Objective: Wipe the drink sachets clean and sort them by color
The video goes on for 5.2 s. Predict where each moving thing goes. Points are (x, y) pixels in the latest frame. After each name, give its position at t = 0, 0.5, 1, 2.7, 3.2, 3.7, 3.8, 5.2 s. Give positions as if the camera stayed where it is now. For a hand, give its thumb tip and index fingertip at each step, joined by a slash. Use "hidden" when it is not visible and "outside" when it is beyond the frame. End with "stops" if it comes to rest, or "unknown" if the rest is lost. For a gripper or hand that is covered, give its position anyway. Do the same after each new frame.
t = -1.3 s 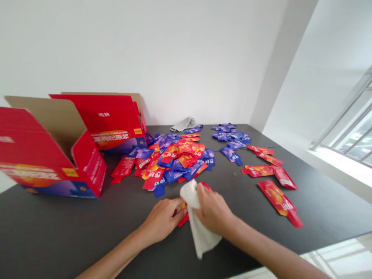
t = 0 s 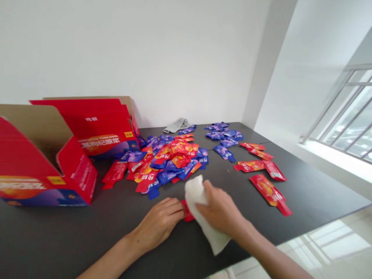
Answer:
white cloth: (205, 217) (206, 206) (197, 236) (206, 190) (206, 190) (206, 190) (206, 190) (231, 196)
red drink sachet: (189, 209) (190, 204) (196, 198) hidden (206, 143) stops
pair of blue drink sachets: (224, 153) (224, 153) (224, 153) (224, 153) (218, 156) (210, 161) (207, 162) (176, 196)
left hand: (182, 214)/(185, 221) (182, 218)/(188, 223) (183, 218)/(186, 224) (162, 199)/(172, 184) (161, 207)/(174, 188) (168, 199)/(175, 188) (174, 201)/(178, 188) (177, 195)/(178, 192)
right hand: (202, 199)/(205, 190) (200, 200)/(202, 190) (196, 204)/(196, 193) (207, 140)/(207, 143) unknown

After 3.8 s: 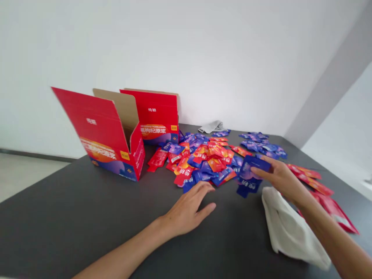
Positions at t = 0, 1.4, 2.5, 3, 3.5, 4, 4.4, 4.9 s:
white cloth: (289, 230) (280, 225) (239, 227) (247, 222) (233, 244) (244, 230) (236, 251) (267, 204)
pair of blue drink sachets: (251, 174) (212, 199) (215, 223) (218, 211) (229, 206) (220, 208) (227, 204) (229, 205)
left hand: (213, 206)/(217, 192) (214, 199)/(213, 195) (220, 230)/(221, 223) (218, 216)/(215, 211) (213, 219)/(211, 222) (214, 217)/(214, 217) (214, 219)/(215, 218) (211, 210)/(215, 214)
right hand: (252, 169)/(253, 168) (268, 209)/(265, 198) (231, 219)/(229, 204) (243, 200)/(246, 195) (228, 219)/(225, 206) (236, 215)/(235, 205) (232, 217)/(230, 202) (261, 188)/(263, 186)

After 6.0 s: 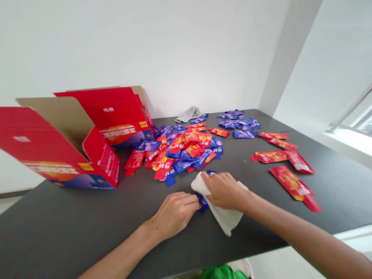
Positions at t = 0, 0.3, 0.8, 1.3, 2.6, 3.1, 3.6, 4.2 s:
white cloth: (221, 208) (221, 211) (227, 183) (257, 185) stops
pair of blue drink sachets: (206, 194) (206, 194) (207, 187) (190, 183) (216, 183) stops
red drink sachet: (270, 157) (270, 157) (270, 157) (270, 157) (265, 157) (273, 157) (275, 153) (175, 199)
left hand: (197, 205)/(201, 210) (197, 206)/(200, 211) (194, 201)/(199, 204) (174, 179)/(175, 180) (177, 180)/(181, 169) (176, 180)/(182, 169) (185, 186)/(188, 173) (193, 200)/(199, 202)
right hand: (211, 187)/(206, 177) (209, 189)/(205, 178) (220, 172)/(221, 164) (210, 186)/(204, 171) (261, 150)/(267, 150) (269, 158)/(278, 156) (259, 145)/(259, 144) (198, 170)/(200, 171)

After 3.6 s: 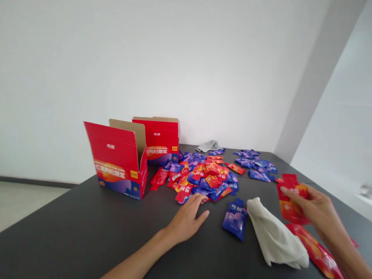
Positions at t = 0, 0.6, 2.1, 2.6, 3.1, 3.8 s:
white cloth: (276, 236) (276, 236) (223, 234) hidden hidden (228, 221)
red drink sachet: (293, 201) (215, 216) (215, 227) stops
left hand: (207, 214)/(210, 202) (217, 228)/(219, 234) (216, 254)/(218, 227) (215, 257)/(218, 226) (216, 252)/(218, 228) (213, 233)/(208, 231)
right hand: (278, 191)/(278, 190) (223, 200)/(223, 203) (221, 224)/(222, 210) unknown

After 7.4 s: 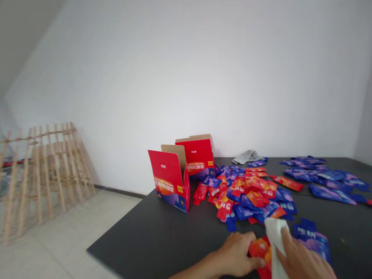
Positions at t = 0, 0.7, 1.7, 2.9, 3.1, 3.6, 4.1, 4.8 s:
pair of blue drink sachets: (312, 243) (312, 243) (312, 243) (286, 199) (285, 195) (282, 193) stops
red drink sachet: (261, 254) (249, 221) (260, 179) hidden hidden hidden hidden hidden
red drink sachet: outside outside outside outside outside outside outside (267, 266)
left hand: (265, 269)/(257, 254) (246, 219)/(243, 217) (243, 220)/(243, 211) (245, 220)/(245, 210) (242, 216)/(242, 206) (243, 215)/(244, 204) (247, 219)/(248, 205) (267, 245)/(272, 236)

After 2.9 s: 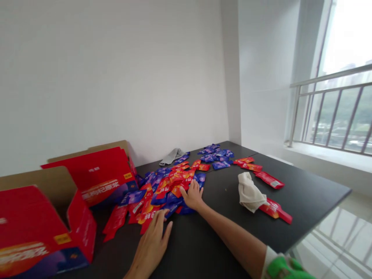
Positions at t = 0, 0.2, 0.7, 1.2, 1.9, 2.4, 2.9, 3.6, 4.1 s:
white cloth: (250, 193) (250, 193) (250, 193) (250, 193) (250, 193) (250, 193) (234, 199) (210, 220) (225, 204)
red drink sachet: (269, 180) (269, 180) (265, 175) (260, 176) (188, 248) (188, 241) (194, 237) (194, 240) (145, 200)
left hand: (169, 221)/(169, 211) (167, 219)/(167, 209) (168, 217)/(169, 205) (172, 218)/(172, 204) (184, 230)/(190, 219) (189, 234)/(190, 227) (195, 242)/(194, 229) (191, 243)/(192, 239) (154, 194)/(145, 185)
right hand: (185, 186)/(193, 179) (192, 179)/(195, 178) (255, 170)/(260, 168) (254, 177)/(258, 175) (187, 268)/(179, 252) (216, 204)/(213, 193) (229, 195)/(229, 181) (210, 217)/(205, 208) (221, 194)/(223, 185)

